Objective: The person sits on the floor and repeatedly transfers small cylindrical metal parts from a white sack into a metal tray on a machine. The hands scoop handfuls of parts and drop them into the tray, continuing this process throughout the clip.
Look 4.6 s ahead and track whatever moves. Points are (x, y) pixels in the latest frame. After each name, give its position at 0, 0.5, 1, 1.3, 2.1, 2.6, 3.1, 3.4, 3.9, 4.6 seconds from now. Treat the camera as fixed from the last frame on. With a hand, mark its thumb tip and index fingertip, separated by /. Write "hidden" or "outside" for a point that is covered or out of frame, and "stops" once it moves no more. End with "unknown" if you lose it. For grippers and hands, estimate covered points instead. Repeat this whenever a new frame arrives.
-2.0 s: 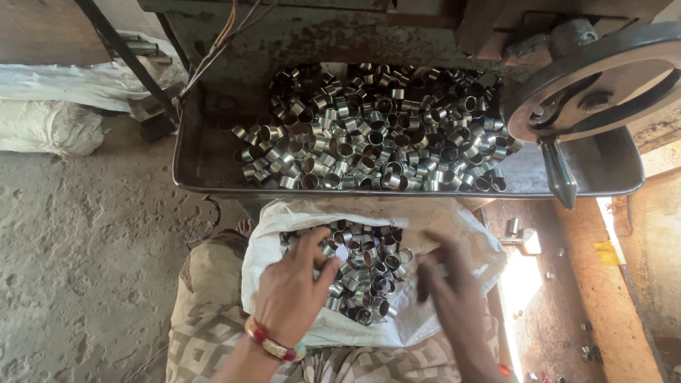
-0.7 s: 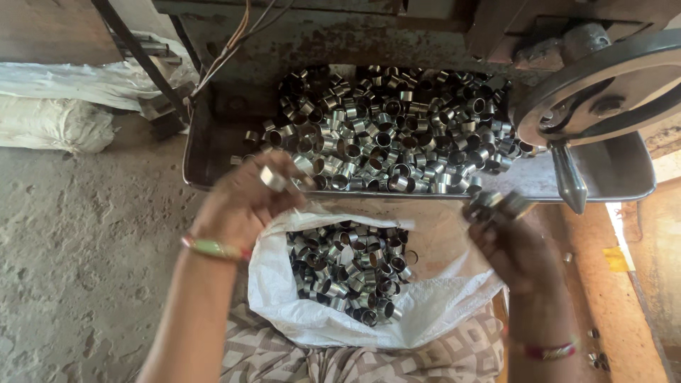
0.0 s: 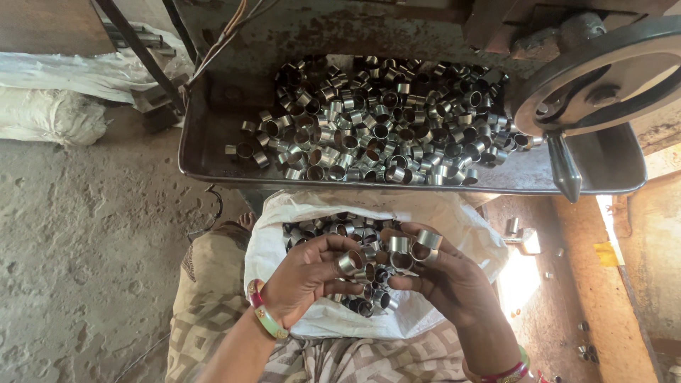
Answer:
handful of metal rings: (415, 249) (418, 259) (432, 261) (414, 276) (406, 268) hidden hidden hidden hidden hidden
handful of metal rings: (248, 147) (248, 147) hidden hidden (362, 286) (350, 275) hidden hidden hidden hidden
handful of metal rings: hidden hidden hidden hidden hidden hidden (491, 161) (490, 157) (478, 161) (517, 151)
left hand: (349, 260)/(358, 249) (339, 269)/(356, 247) (294, 162)/(285, 129) (267, 163)/(267, 118) (345, 241)/(375, 256) (371, 290)/(367, 246) (265, 132)/(273, 86) (258, 125)/(258, 102) (269, 169)/(260, 119) (264, 128)/(268, 105)
right hand: (425, 248)/(404, 228) (423, 258)/(400, 251) (437, 263)/(427, 235) (420, 277)/(406, 251) (406, 276)/(399, 235) (431, 253)/(422, 230) (468, 161)/(500, 142) (470, 157)/(496, 149) (457, 168)/(479, 146) (532, 143)/(518, 137)

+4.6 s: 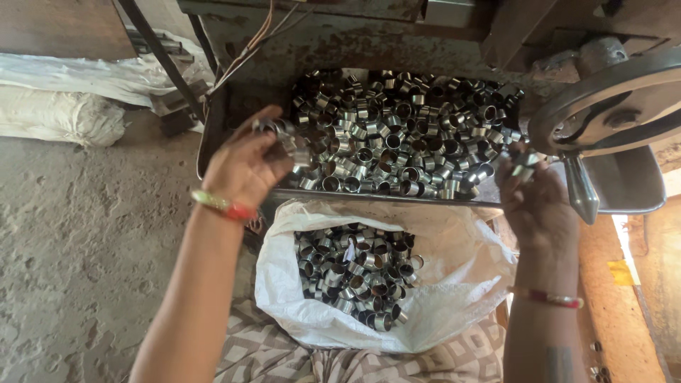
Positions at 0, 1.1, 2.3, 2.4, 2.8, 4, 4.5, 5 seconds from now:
handful of metal rings: (283, 140) (361, 258) hidden hidden hidden hidden hidden hidden
handful of metal rings: (521, 164) (422, 270) hidden hidden hidden hidden hidden hidden
handful of metal rings: hidden hidden hidden hidden hidden (358, 248) (345, 244) (357, 252)
handful of metal rings: hidden hidden hidden hidden (463, 159) (418, 216) (435, 259) (419, 281)
left hand: (273, 137)/(277, 114) (369, 247)/(376, 237) (354, 238)/(358, 224) (342, 212)/(340, 196) (300, 177)/(292, 143) (351, 251)/(362, 238) (336, 232)/(332, 227) (354, 254)/(365, 249)
right hand: (536, 157)/(523, 151) (444, 258)/(410, 250) (484, 207)/(501, 187) (471, 196)/(494, 171) (430, 190)/(460, 151) (421, 213)/(409, 199) (461, 235)/(426, 235) (430, 259)/(408, 262)

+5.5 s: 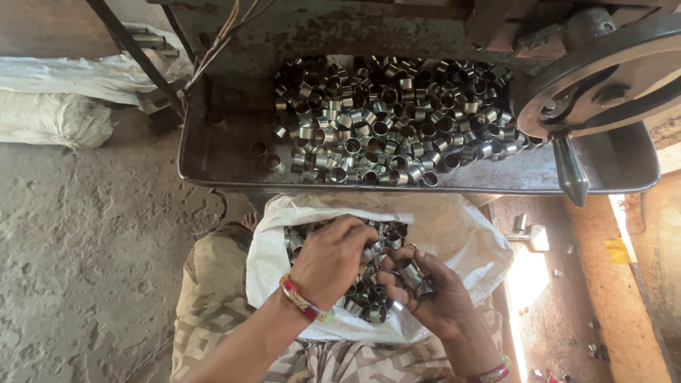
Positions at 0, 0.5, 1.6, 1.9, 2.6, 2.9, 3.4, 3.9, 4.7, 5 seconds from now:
handful of metal rings: (414, 277) (408, 285) (405, 291) (404, 293) (416, 269) (432, 270) (430, 276) (420, 284) (436, 260) (425, 242)
handful of metal rings: hidden hidden (291, 157) (290, 153) (348, 242) (360, 259) hidden hidden hidden hidden
handful of metal rings: hidden hidden hidden hidden (283, 161) (283, 161) (289, 160) (295, 159) (369, 282) (376, 289)
left hand: (359, 244)/(373, 234) (281, 125)/(254, 107) (298, 182)/(289, 138) (288, 165)/(282, 136) (326, 213)/(344, 217) (359, 255)/(371, 231) (329, 176)/(294, 134) (297, 145)/(296, 134) (345, 255)/(376, 256) (353, 257)/(381, 260)
right hand: (423, 253)/(399, 256) (414, 259)/(392, 262) (407, 266)/(387, 270) (407, 266)/(390, 271) (420, 265)/(403, 244) (438, 258)/(416, 240) (440, 255)/(413, 250) (427, 261)/(405, 260) (451, 243)/(432, 226) (437, 240)/(420, 218)

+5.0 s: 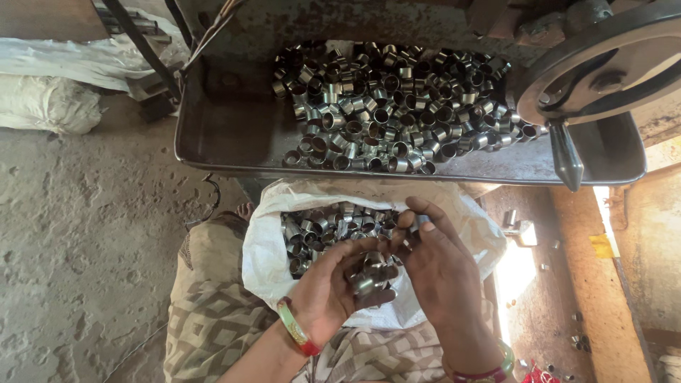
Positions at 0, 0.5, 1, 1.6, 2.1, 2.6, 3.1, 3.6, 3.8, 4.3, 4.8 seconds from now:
handful of metal rings: (418, 228) (503, 202) hidden hidden hidden hidden hidden hidden hidden hidden hidden
handful of metal rings: hidden (307, 148) (315, 137) (284, 124) (346, 215) (362, 247) hidden hidden hidden hidden hidden
handful of metal rings: hidden hidden hidden (456, 142) (418, 188) (423, 213) (530, 160) hidden hidden hidden hidden
handful of metal rings: hidden hidden hidden hidden hidden hidden hidden (483, 135) (477, 138) (445, 181) (389, 247)
left hand: (346, 243)/(374, 246) (352, 236)/(363, 211) (327, 165)/(313, 118) (279, 125)/(284, 103) (331, 193)/(357, 183) (355, 242)/(348, 219) (343, 238)/(353, 240) (307, 195)/(319, 189) (320, 200)/(330, 196) (358, 210)/(380, 212) (366, 225)/(390, 227)
right hand: (431, 226)/(413, 204) (492, 202)/(493, 184) (385, 167)/(437, 128) (463, 130)/(457, 120) (432, 178)/(417, 166) (436, 194)/(425, 191) (544, 153)/(540, 146) (475, 141)/(522, 106) (462, 150)/(490, 123) (441, 191)/(435, 170) (425, 197)/(407, 201)

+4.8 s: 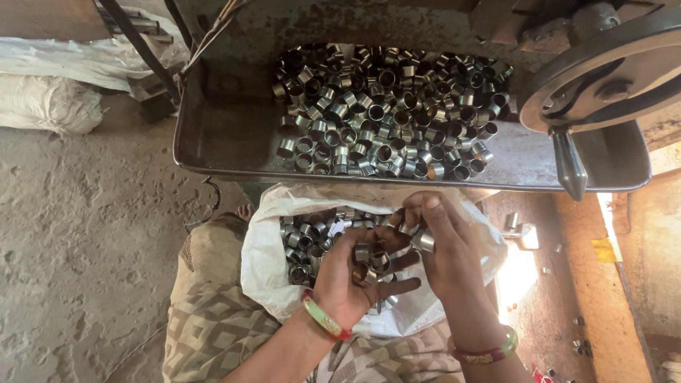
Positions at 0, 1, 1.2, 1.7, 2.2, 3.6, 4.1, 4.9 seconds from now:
handful of metal rings: (388, 253) (377, 257) (371, 249) (354, 247) hidden hidden hidden hidden
handful of metal rings: hidden hidden hidden hidden (472, 151) (454, 133) (479, 139) (378, 269)
left hand: (365, 231)/(389, 233) (361, 242)/(383, 226) (355, 242)/(378, 219) (370, 235)/(371, 215) (333, 226)/(348, 215) (318, 208)/(347, 199) (318, 212)/(349, 217) (356, 239)/(384, 232)
right hand: (424, 204)/(406, 207) (485, 192)/(465, 190) (506, 177)/(501, 179) (496, 142)/(525, 122) (457, 168)/(487, 136) (422, 178)/(458, 127) (473, 136)/(475, 127) (425, 215)/(414, 212)

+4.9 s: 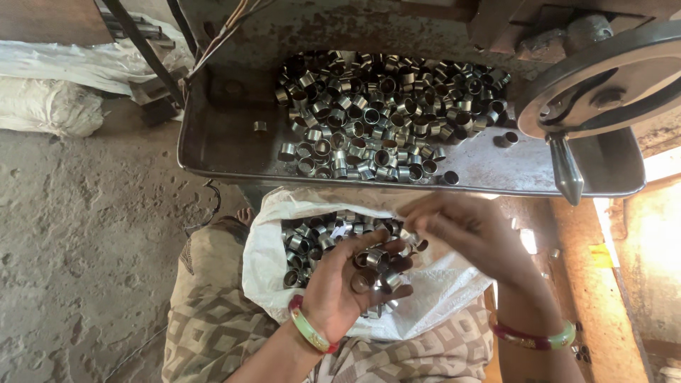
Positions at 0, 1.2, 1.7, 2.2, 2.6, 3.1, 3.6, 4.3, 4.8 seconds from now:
left hand: (358, 241)/(384, 234) (332, 251)/(327, 247) (365, 278)/(353, 247) (381, 240)/(388, 237) (379, 225)/(380, 222) (374, 219)/(373, 217) (358, 218)/(359, 216) (356, 211)/(362, 205) (372, 266)/(370, 232)
right hand: (425, 217)/(414, 214) (489, 203)/(490, 193) (375, 289)/(372, 265) (537, 262)/(528, 262) (459, 266)/(445, 257) (481, 222)/(482, 210) (423, 165)/(449, 138) (406, 156)/(429, 143) (404, 159)/(428, 139)

